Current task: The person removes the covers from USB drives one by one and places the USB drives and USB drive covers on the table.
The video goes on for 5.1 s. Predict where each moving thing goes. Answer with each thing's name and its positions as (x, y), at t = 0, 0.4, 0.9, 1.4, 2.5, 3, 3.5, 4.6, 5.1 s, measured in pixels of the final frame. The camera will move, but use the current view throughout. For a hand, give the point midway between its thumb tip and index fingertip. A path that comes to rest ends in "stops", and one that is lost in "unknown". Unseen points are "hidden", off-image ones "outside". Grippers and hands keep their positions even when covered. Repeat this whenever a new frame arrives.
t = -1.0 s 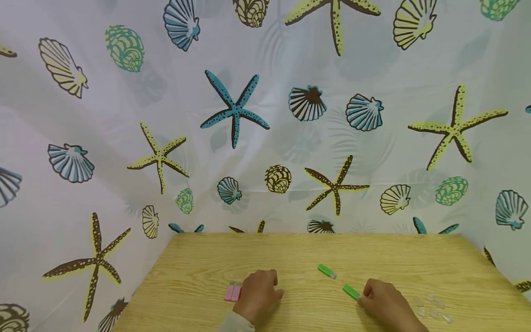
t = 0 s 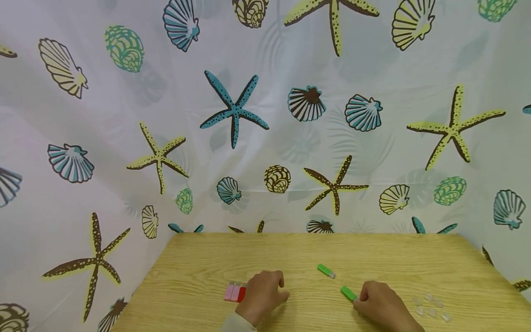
green USB drive: (349, 294) (342, 288) (323, 293) (317, 305) (313, 299) (313, 303) (311, 304) (312, 316) (308, 291)
clear plastic USB cover: (354, 297) (351, 295) (334, 298) (325, 306) hidden hidden hidden hidden (330, 292)
left hand: (286, 286) (296, 287) (313, 284) (317, 291) (313, 288) (312, 291) (309, 291) (310, 305) (307, 287)
right hand: (356, 296) (349, 292) (334, 294) (323, 299) (321, 294) (319, 297) (320, 295) (324, 306) (331, 288)

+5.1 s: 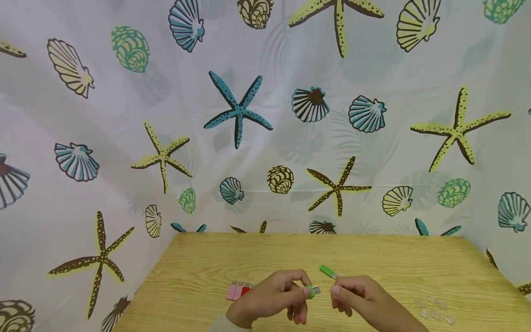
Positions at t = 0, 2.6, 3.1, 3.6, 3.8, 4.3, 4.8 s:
green USB drive: (311, 291) (280, 301) (280, 302) stops
clear plastic USB cover: (334, 292) hidden hidden (446, 326) stops
left hand: (310, 288) (282, 288) (283, 288) (283, 289) (283, 289) (281, 288) (289, 285)

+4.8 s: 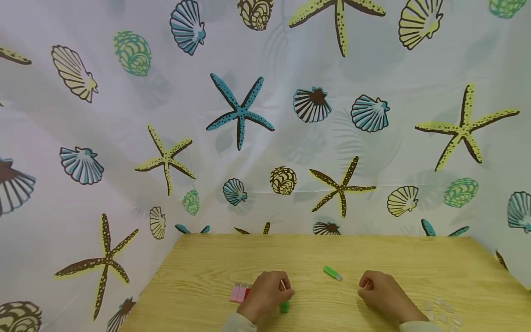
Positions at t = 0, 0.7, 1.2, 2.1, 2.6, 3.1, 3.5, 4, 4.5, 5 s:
green USB drive: (332, 273) (331, 272) (333, 275) (322, 293) (319, 303) (319, 301) (317, 300) (317, 301) (316, 310) (312, 312)
clear plastic USB cover: (339, 278) (338, 277) (337, 284) (332, 299) (325, 305) (326, 301) hidden hidden hidden hidden
left hand: (293, 287) (302, 285) (302, 284) (313, 278) (317, 291) (316, 291) (316, 290) (317, 290) (317, 298) (314, 300)
right hand: (356, 283) (339, 272) (342, 279) (331, 293) (325, 299) (323, 294) (325, 297) (324, 299) stops

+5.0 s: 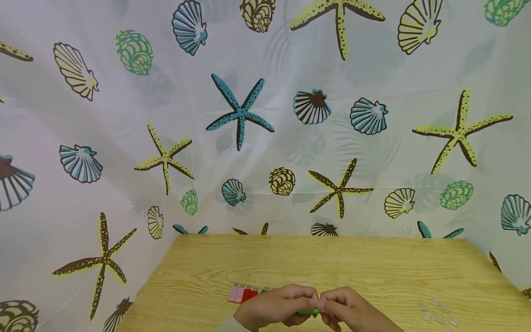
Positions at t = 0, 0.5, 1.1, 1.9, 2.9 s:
green USB drive: (311, 312) (312, 311) (313, 313) (312, 300) hidden

